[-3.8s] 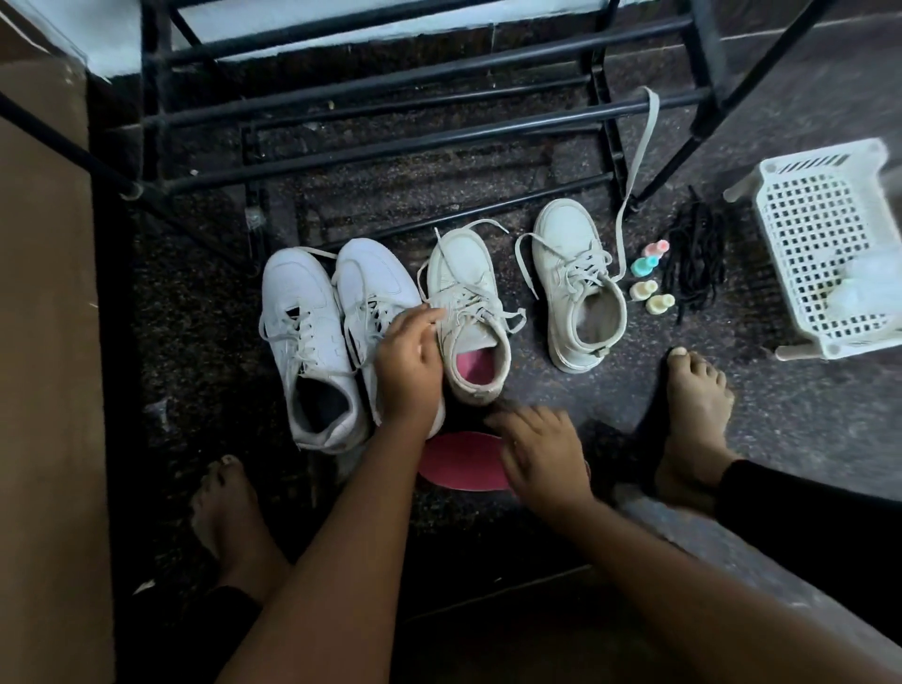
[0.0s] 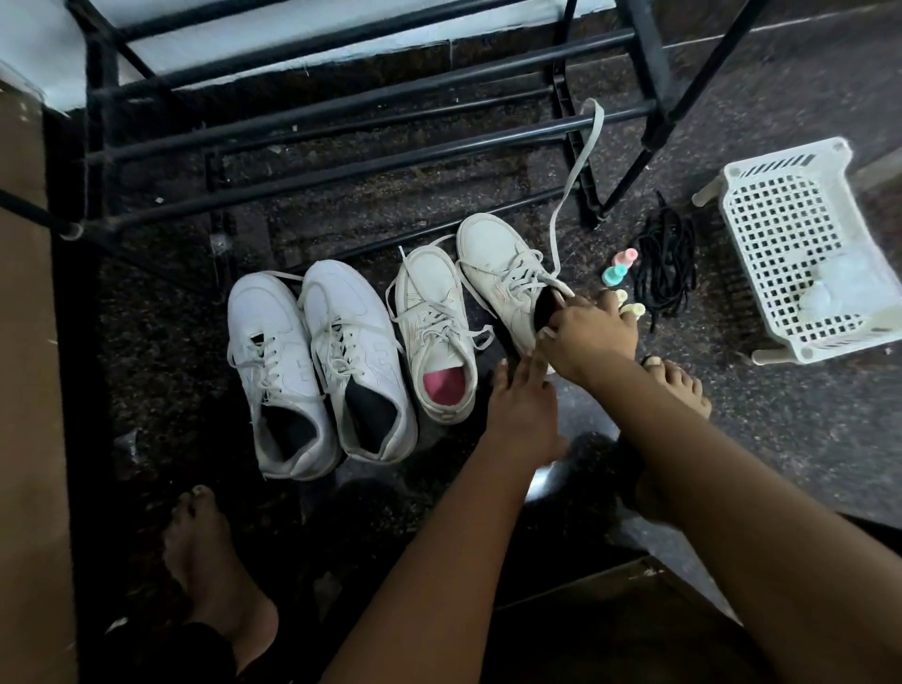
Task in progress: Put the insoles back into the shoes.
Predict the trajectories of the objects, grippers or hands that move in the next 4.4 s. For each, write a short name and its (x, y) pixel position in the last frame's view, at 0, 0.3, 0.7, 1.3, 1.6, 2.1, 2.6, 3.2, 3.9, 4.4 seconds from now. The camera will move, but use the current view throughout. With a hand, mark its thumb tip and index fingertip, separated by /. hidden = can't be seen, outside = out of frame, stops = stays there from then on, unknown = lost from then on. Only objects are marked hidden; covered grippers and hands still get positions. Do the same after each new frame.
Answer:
pink insole: hidden (603, 324) (583, 321) (553, 318) (571, 384) (560, 347) (548, 312) (549, 319) (551, 334) (552, 344)
small off-white sneaker: (519, 285) (514, 283) (512, 281) (514, 280) (508, 268) (515, 266) (525, 274) (526, 281) (521, 284) (526, 291)
left hand: (566, 435)/(546, 367) (559, 431)/(549, 366) (566, 430)/(552, 370) (537, 337)/(542, 340) (545, 287)/(542, 283) (523, 279)/(515, 273) (525, 317)/(527, 302) (532, 303)/(523, 290) (529, 307)/(534, 302) (532, 308)/(532, 301)
right hand: (548, 329)/(557, 327) (540, 316)/(544, 299) (551, 307)/(549, 304) (548, 317)/(563, 313) (556, 318)/(563, 320) (549, 322)/(561, 324) (545, 330)/(557, 327) (551, 337)/(561, 354) (535, 322)/(541, 325) (552, 351)/(562, 359)

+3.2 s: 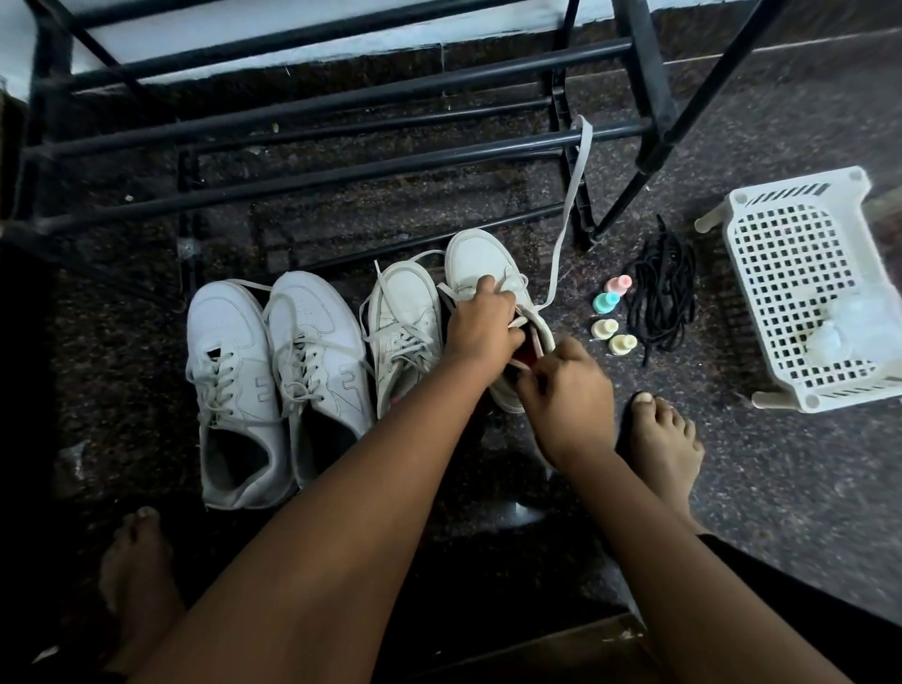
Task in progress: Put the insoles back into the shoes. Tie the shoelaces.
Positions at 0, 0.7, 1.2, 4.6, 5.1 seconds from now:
pink insole: (527, 351) (528, 367) (529, 378) hidden (502, 399)
small off-white sneaker: (505, 307) (500, 310) (505, 318) (502, 334) (502, 348)
white shoelace: (540, 305) (540, 305) (540, 305) (540, 305) (492, 346)
left hand: (512, 330)/(504, 316) (509, 335)/(513, 330) (512, 336)/(512, 328) (509, 370)/(504, 344) (472, 369)/(477, 346)
right hand: (528, 371)/(540, 390) (515, 351)/(522, 354) (530, 385)/(540, 395) unknown

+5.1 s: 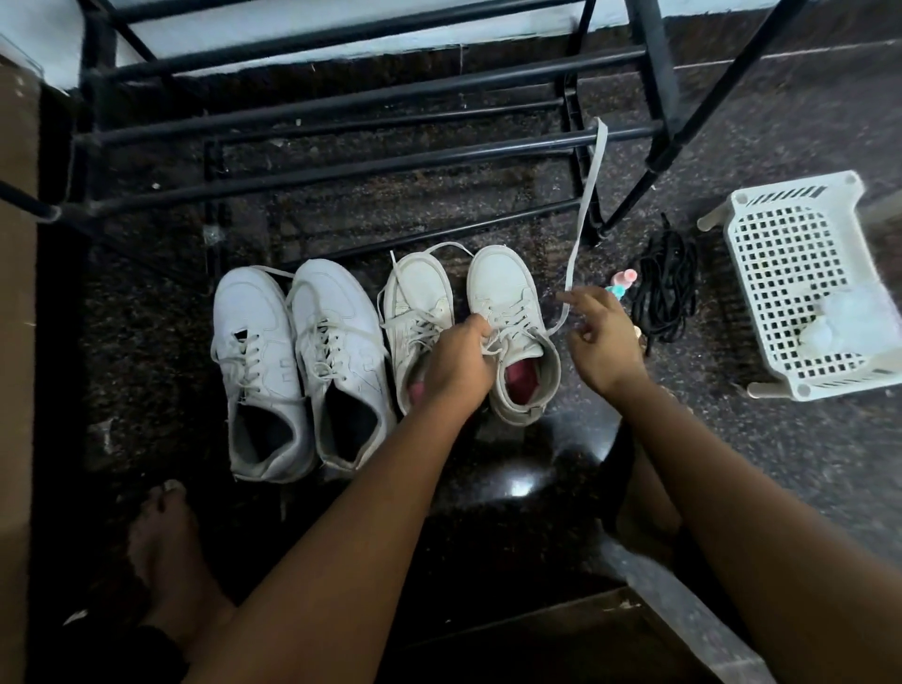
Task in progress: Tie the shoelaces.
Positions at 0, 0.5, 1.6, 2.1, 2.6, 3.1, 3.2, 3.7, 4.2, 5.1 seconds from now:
white shoelace: (513, 327) (516, 345) (526, 300) (549, 272) (575, 263) (550, 215) (493, 196) (577, 238) (583, 209) (522, 323)
left hand: (486, 353)/(492, 332) (437, 347)/(442, 345) (507, 288)/(523, 289) (523, 270)/(540, 258) (519, 256)/(557, 221) (476, 263)/(561, 221) (480, 229)/(522, 203) (549, 226)/(568, 218) (583, 208)/(557, 215) (402, 322)/(394, 329)
right hand: (583, 335)/(560, 300) (600, 315)/(616, 309) (554, 259)/(540, 260) (566, 236)/(538, 202) (651, 390)/(652, 378) (648, 410)/(655, 390) (646, 414)/(652, 393) (578, 274)/(548, 250) (551, 257)/(548, 197) (683, 306)/(677, 316)

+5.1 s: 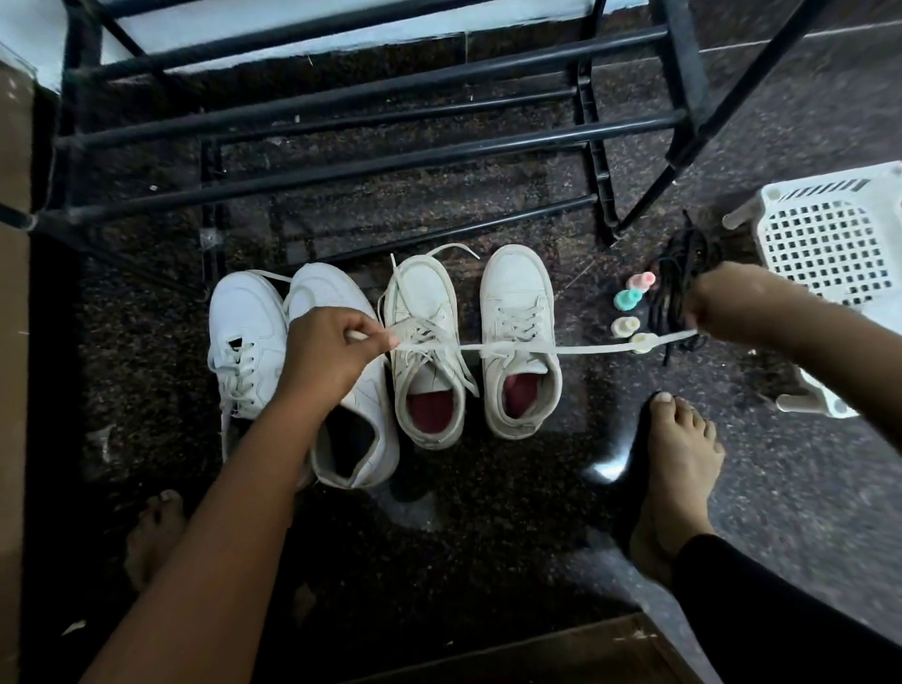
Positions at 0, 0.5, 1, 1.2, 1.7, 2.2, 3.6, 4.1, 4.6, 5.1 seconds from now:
white shoelace: (520, 347) (521, 348) (529, 346) (527, 348) (535, 345) (529, 347) (546, 288) (546, 291) (540, 295) (544, 302)
left hand: (398, 333)/(390, 340) (376, 342)/(374, 348) (509, 336)/(526, 319) (502, 338)/(514, 336) (504, 340)/(508, 341) (470, 340)/(489, 332) (548, 273)/(557, 271) (554, 290)/(552, 263) (553, 310)/(537, 280) (537, 293)/(538, 293)
right hand: (706, 314)/(699, 324) (753, 305)/(746, 301) (536, 369)/(532, 338) (537, 361)/(532, 344) (578, 348)/(565, 328) (566, 360)/(568, 356) (550, 275)/(532, 255) (547, 303)/(550, 260) (547, 298)/(543, 294) (584, 259)/(585, 292)

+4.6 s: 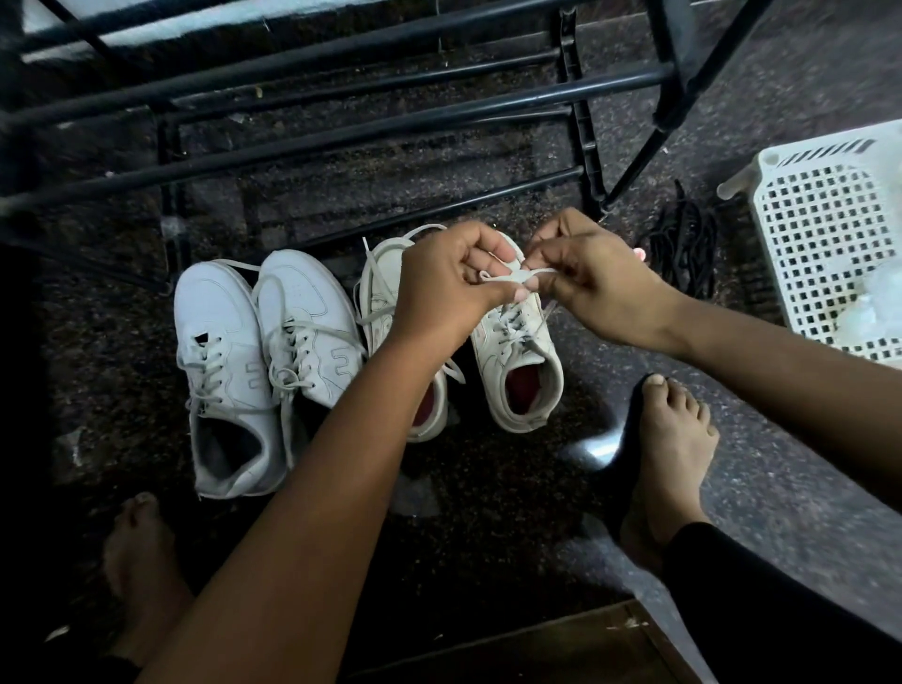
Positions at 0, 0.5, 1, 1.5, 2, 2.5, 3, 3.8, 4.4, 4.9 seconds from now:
white shoelace: (519, 278) (522, 285) (521, 302) (513, 325) (514, 335) (516, 334) (517, 330) (445, 327) (473, 335) (473, 335)
white shoelace: (381, 313) (381, 313) (381, 313) (381, 313) (381, 313) (381, 313) (381, 313) (381, 313) (386, 342) (342, 329)
left hand: (531, 294)/(513, 261) (514, 275)/(513, 276) (498, 297)/(495, 293) (436, 312)/(442, 314) (404, 319)/(412, 322) (391, 326)/(402, 321) (438, 285)/(447, 292) (315, 342)/(319, 334) (384, 344)/(386, 331) (353, 298)/(359, 318)
right hand: (526, 281)/(522, 276) (563, 237)/(566, 273) (533, 292)/(546, 311) (573, 331)/(582, 345) (611, 331)/(628, 353) (605, 331)/(627, 344) (589, 293)/(606, 310) (465, 341)/(452, 338) (427, 349)/(432, 349) (403, 218)/(395, 240)

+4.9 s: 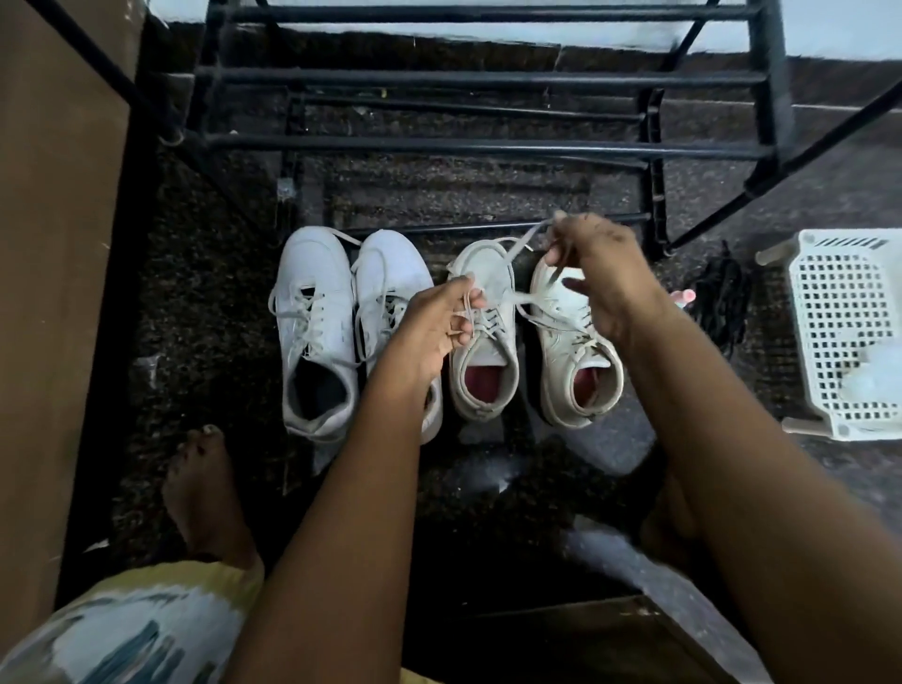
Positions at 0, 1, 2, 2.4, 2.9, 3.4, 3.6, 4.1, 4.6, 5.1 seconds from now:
white shoelace: (493, 296) (498, 294) (514, 232) (484, 226) (477, 269) (487, 332) (488, 331) (488, 330) (492, 329) (498, 275)
left hand: (473, 279)/(479, 296) (603, 101)/(614, 108) (512, 222)/(501, 237) (485, 209)/(483, 224) (384, 281)/(383, 288) (301, 326)/(291, 328) (355, 310)/(345, 288) (460, 320)/(466, 325) (459, 299)/(441, 321) (468, 191)/(482, 223)
right hand: (554, 220)/(552, 235) (483, 247)/(500, 270) (532, 190)/(538, 247) (483, 241)/(493, 211) (614, 180)/(615, 172) (714, 288)/(723, 291) (646, 299)/(646, 290) (508, 330)/(508, 322) (526, 292)/(539, 326) (533, 202)/(518, 209)

